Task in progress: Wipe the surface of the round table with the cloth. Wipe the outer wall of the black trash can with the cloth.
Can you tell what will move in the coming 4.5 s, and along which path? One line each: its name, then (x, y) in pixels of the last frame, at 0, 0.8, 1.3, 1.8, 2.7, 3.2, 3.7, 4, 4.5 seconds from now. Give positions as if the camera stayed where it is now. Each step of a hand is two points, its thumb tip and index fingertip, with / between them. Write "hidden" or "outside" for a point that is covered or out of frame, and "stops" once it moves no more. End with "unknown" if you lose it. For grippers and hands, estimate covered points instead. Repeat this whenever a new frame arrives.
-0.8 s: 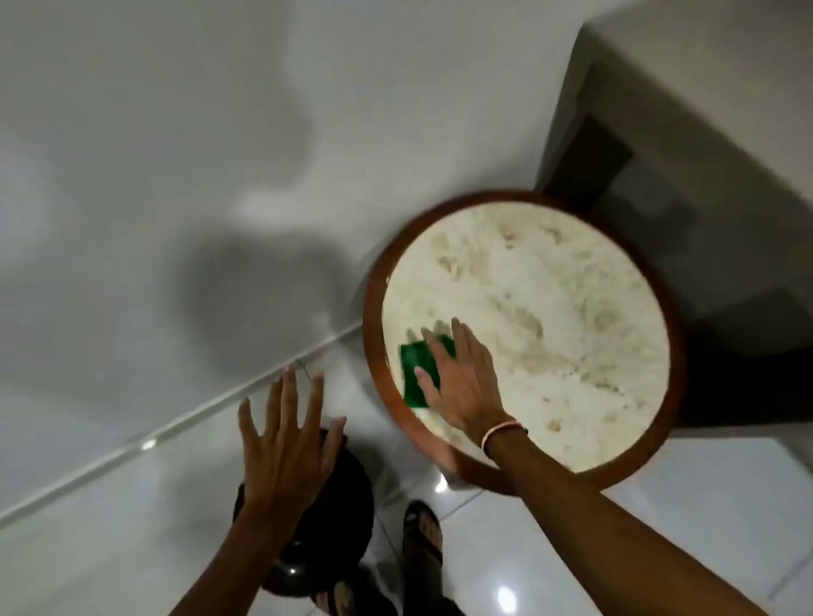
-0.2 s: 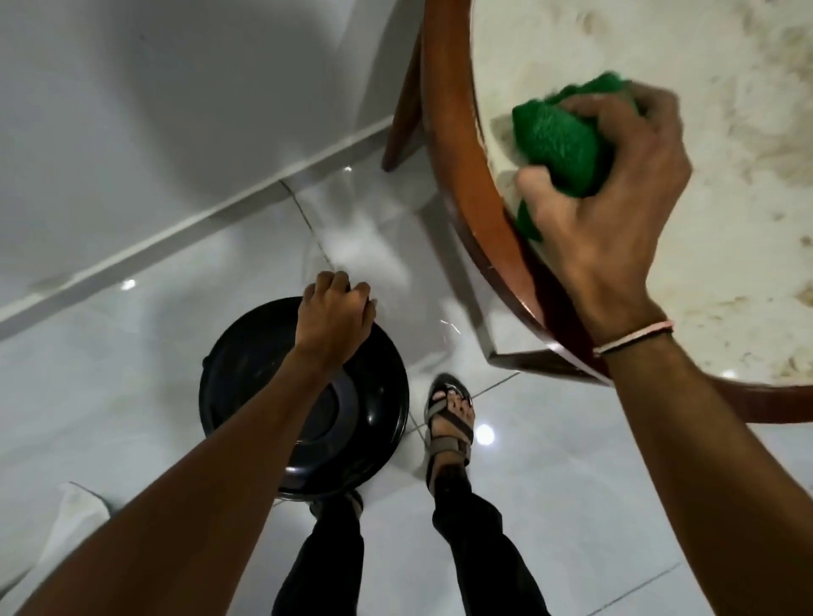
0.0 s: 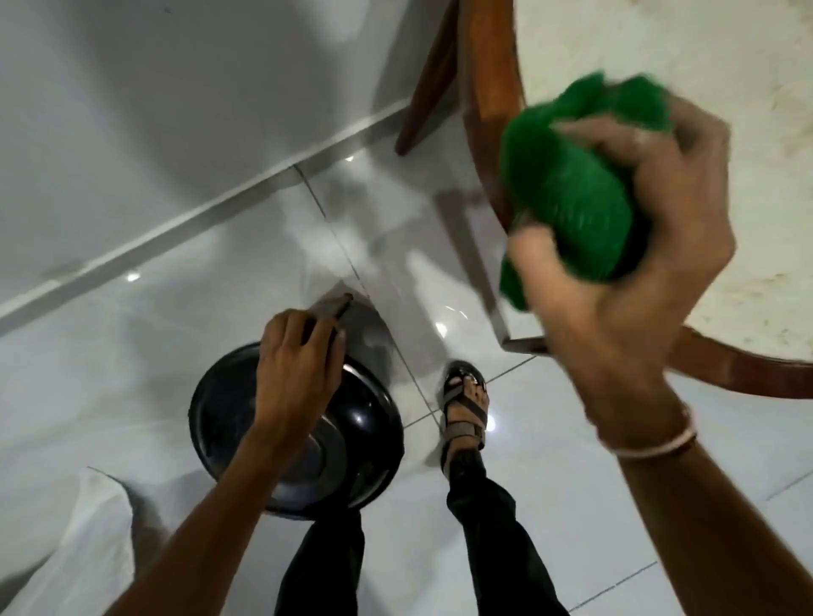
green cloth: (574, 188) (272, 382) (216, 414) (252, 372) (345, 372) (272, 416) (277, 438) (361, 420) (373, 449)
black trash can: (302, 419) (264, 426) (254, 422) (245, 421) (246, 419) (260, 433) (254, 465) (264, 478) (295, 505)
left hand: (331, 335)/(322, 329) (200, 453)/(198, 402) (147, 438)/(145, 392) (106, 437)/(116, 395) (112, 429)/(115, 392) (183, 441)/(180, 397) (154, 483)/(97, 464) (245, 471)/(194, 441) (234, 506)/(193, 481)
right hand: (530, 220)/(560, 146) (244, 378)/(257, 356) (200, 399)/(200, 380) (240, 367)/(246, 343) (337, 361)/(337, 366) (247, 416)/(262, 390) (253, 455)/(264, 424) (341, 408)/(350, 396) (360, 440)/(365, 420)

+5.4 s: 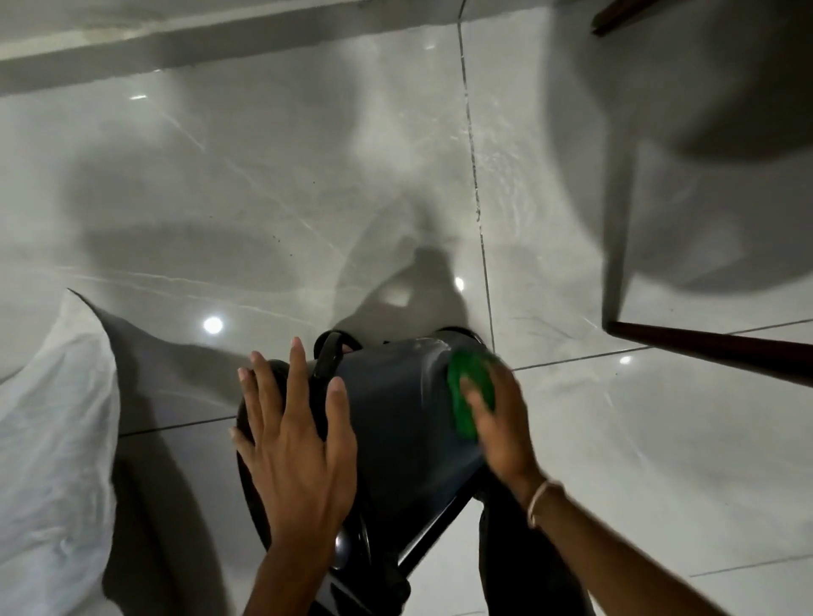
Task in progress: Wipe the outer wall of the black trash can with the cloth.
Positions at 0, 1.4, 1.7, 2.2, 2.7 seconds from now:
green cloth: (470, 394) (354, 446) (464, 398) (506, 352) (739, 194)
black trash can: (375, 451) (358, 468) (362, 477) (382, 451) (501, 367)
left hand: (337, 387)/(295, 337) (310, 429)/(278, 362) (317, 420)/(342, 379) (342, 354)/(353, 366) (407, 225)/(403, 310)
right hand: (458, 377)/(468, 354) (328, 461)/(327, 403) (450, 385)/(466, 363) (497, 335)/(498, 326) outside/(704, 103)

